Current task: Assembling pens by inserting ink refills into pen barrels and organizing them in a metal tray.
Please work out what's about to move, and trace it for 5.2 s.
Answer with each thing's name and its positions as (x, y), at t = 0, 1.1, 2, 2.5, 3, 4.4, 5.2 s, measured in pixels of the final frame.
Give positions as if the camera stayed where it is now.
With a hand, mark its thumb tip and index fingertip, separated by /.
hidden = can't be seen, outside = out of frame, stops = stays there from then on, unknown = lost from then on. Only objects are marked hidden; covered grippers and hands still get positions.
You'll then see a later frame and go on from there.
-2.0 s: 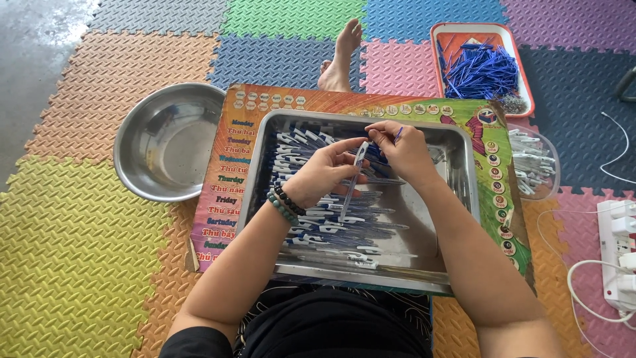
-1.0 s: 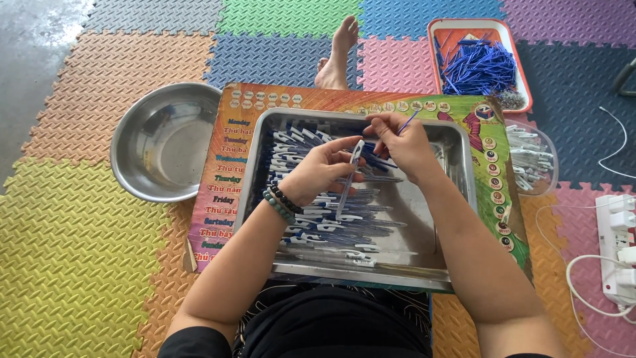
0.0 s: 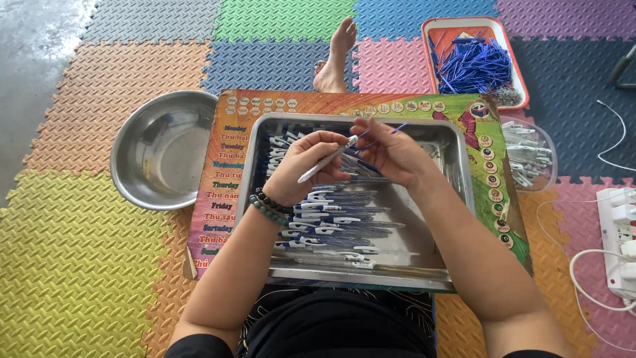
clear pen barrel with white clip: (327, 160) (324, 156) (313, 141) (320, 123) (318, 123) (317, 130) (307, 246)
thin blue ink refill: (383, 137) (386, 134) (373, 147) (373, 146) (373, 146) (380, 146) (364, 151)
thin blue ink refill: hidden (373, 123) (355, 143) (353, 144) (356, 141) hidden hidden
left hand: (336, 144)/(346, 138) (334, 142)/(343, 138) (320, 128)/(337, 136) (324, 137)/(337, 128) (329, 136)/(338, 129) (331, 139)/(331, 133) (292, 285)/(319, 256)
right hand: (372, 119)/(358, 120) (374, 120)/(366, 125) (351, 144)/(342, 144) (350, 143)/(344, 146) (350, 144)/(346, 147) (377, 162)/(376, 158) (373, 171)/(373, 167)

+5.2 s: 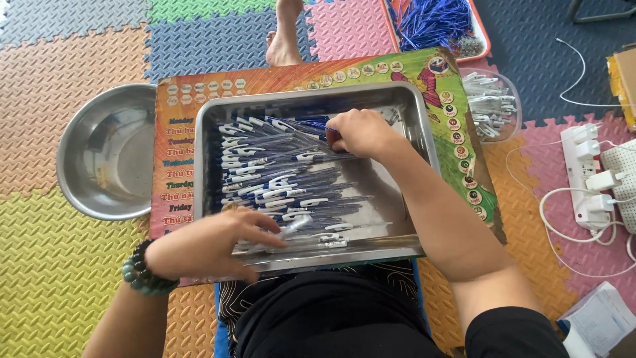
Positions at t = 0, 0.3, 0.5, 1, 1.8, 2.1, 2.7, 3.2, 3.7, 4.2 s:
clear pen barrel with white clip: (273, 239) (266, 228) stops
clear pen barrel with white clip: hidden hidden hidden (318, 174) (296, 153) (303, 152) (299, 146) (301, 146) (301, 147) (298, 142)
thin blue ink refill: (323, 127) (320, 135) (318, 140) (318, 148) (364, 90) (330, 88) (326, 105) (322, 110) (318, 118) (322, 113)
left hand: (261, 283)/(286, 247) (301, 169)/(306, 166) (311, 168)/(307, 161) (298, 176)/(304, 166) (296, 134)/(289, 106) (309, 148)/(306, 120) (306, 139)/(299, 112) (306, 138)/(298, 113) (306, 139)/(297, 112) (303, 136)/(294, 108)
right hand: (335, 147)/(335, 144) (336, 159)/(330, 150) (335, 162)/(328, 155) (328, 166)/(330, 160) (344, 105)/(333, 96) (301, 106)/(306, 102) (297, 125)/(300, 116) (298, 128)/(300, 120) stops

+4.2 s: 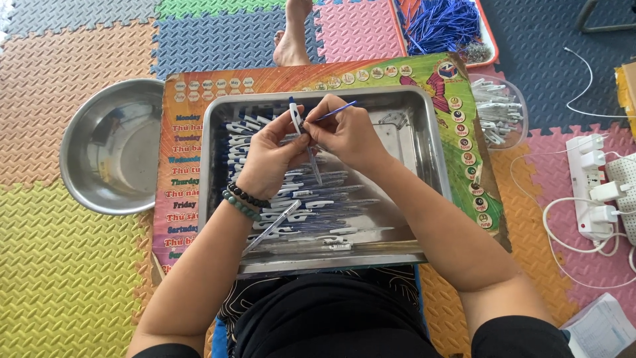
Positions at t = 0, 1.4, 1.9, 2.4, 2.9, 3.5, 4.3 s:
clear pen barrel with white clip: (305, 142) (315, 161) (317, 164) (311, 162) (309, 162) (306, 170) (302, 169)
thin blue ink refill: (331, 113) (356, 94) (374, 92) (379, 100) (370, 102) (388, 96) (323, 125)
short blue pen plunger: hidden hidden (329, 117) (327, 116) (325, 119) (344, 95) (352, 163)
left hand: (310, 136)/(302, 108) (320, 155)/(313, 107) (323, 164)/(321, 123) (317, 160)/(322, 131) (314, 160)/(318, 130) (314, 164)/(321, 134) (309, 147)/(317, 131)
right hand: (308, 128)/(309, 122) (315, 106)/(323, 119) (326, 99)/(336, 112) (331, 102)/(327, 107) (326, 107)/(328, 113) (352, 82)/(344, 80) (323, 105)/(317, 114)

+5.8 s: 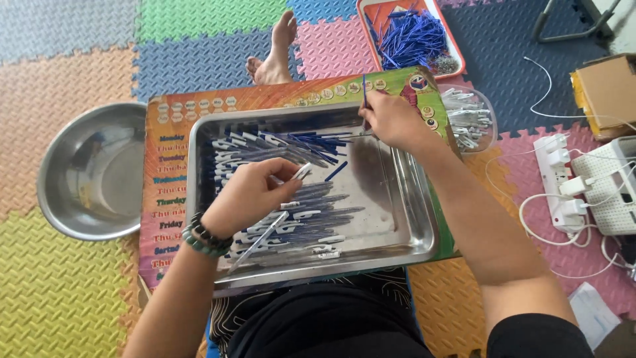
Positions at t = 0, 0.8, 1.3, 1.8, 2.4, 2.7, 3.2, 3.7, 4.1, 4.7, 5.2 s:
clear pen barrel with white clip: (284, 187) (273, 245) hidden hidden hidden hidden hidden hidden hidden hidden hidden
clear pen barrel with white clip: hidden hidden hidden (307, 186) (297, 154) (317, 172) (302, 163) (302, 160) (302, 167) (299, 164) (296, 161)
thin blue ink refill: (365, 101) (358, 140) hidden hidden hidden hidden hidden hidden hidden hidden hidden
thin blue ink refill: hidden hidden hidden hidden hidden (309, 86) (316, 104) (322, 110) (320, 112) (324, 122) (320, 125)
left hand: (298, 188)/(299, 173) (278, 247)/(283, 237) (302, 264)/(306, 241) (270, 199)/(266, 198) (295, 135)/(301, 129) (313, 152)/(317, 138) (303, 148)/(301, 127) (304, 148)/(297, 125) (304, 157)/(297, 134) (300, 156)/(290, 130) (298, 155)/(285, 128)
right hand: (359, 114)/(368, 114) (381, 144)/(378, 150) (334, 169)/(338, 167) (338, 193)/(337, 191) (324, 91)/(324, 95) (302, 100)/(294, 108) (299, 121)/(299, 119) (295, 133)/(303, 126) (296, 140)/(301, 133) (295, 138)/(301, 133) (290, 143)/(294, 137)

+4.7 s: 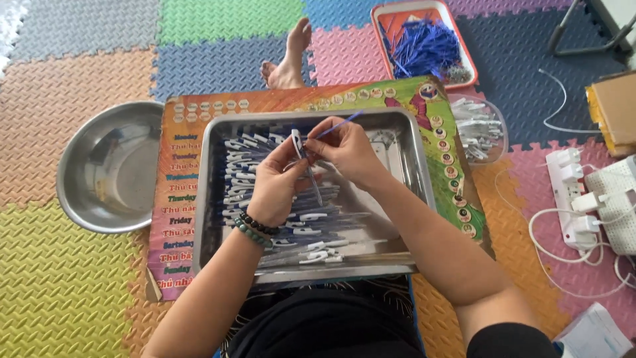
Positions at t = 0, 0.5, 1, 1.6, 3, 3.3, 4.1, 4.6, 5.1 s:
clear pen barrel with white clip: (307, 167) (304, 164) (304, 165) (305, 167) (303, 182) (306, 190) (301, 189) (296, 185) (295, 248)
thin blue ink refill: (334, 127) (330, 130) (327, 133) (340, 122) (381, 108) (367, 114) (319, 140) (339, 118) (384, 110)
short blue pen plunger: hidden hidden hidden hidden (340, 118) (344, 129) (338, 173) stops
left hand: (309, 160)/(300, 134) (307, 159)/(295, 132) (308, 159)/(294, 131) (310, 159)/(301, 136) (310, 176)/(313, 142) (308, 183)/(313, 144) (306, 170)/(314, 153) (304, 170)/(308, 148) (309, 251)/(317, 236)
right hand: (304, 142)/(311, 137) (299, 146)/(303, 141) (300, 149)/(304, 143) (320, 136)/(315, 130) (354, 96)/(350, 100) (342, 106)/(342, 111) (315, 125)/(310, 141) (335, 112)/(333, 117) (376, 114)/(384, 116)

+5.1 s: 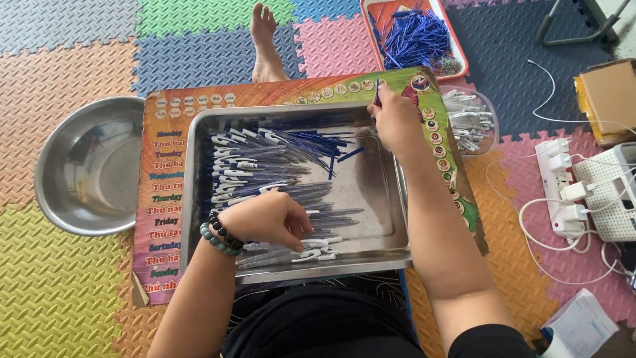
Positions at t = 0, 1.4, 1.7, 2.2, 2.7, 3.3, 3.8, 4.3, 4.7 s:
clear pen barrel with white clip: hidden (263, 167) (265, 163) (282, 152) (291, 163) (294, 158) (293, 157) (294, 156) (303, 169)
thin blue ink refill: hidden hidden (315, 125) (326, 107) (320, 118) (322, 118) (319, 120) (322, 134) (328, 111)
left hand: (303, 249)/(311, 233) (256, 171)/(253, 162) (256, 172)/(251, 162) (267, 152)/(261, 138) (280, 142)/(286, 123) (295, 158)/(291, 121) (294, 156)/(287, 119) (296, 153)/(288, 118) (308, 167)/(307, 136)
right hand: (369, 106)/(376, 108) (322, 160)/(324, 150) (316, 137)/(319, 133) (312, 126)/(312, 120) (296, 132)/(298, 126) (295, 135)/(299, 128) (292, 137)/(297, 130) (291, 143)/(294, 136) (304, 121)/(306, 126)

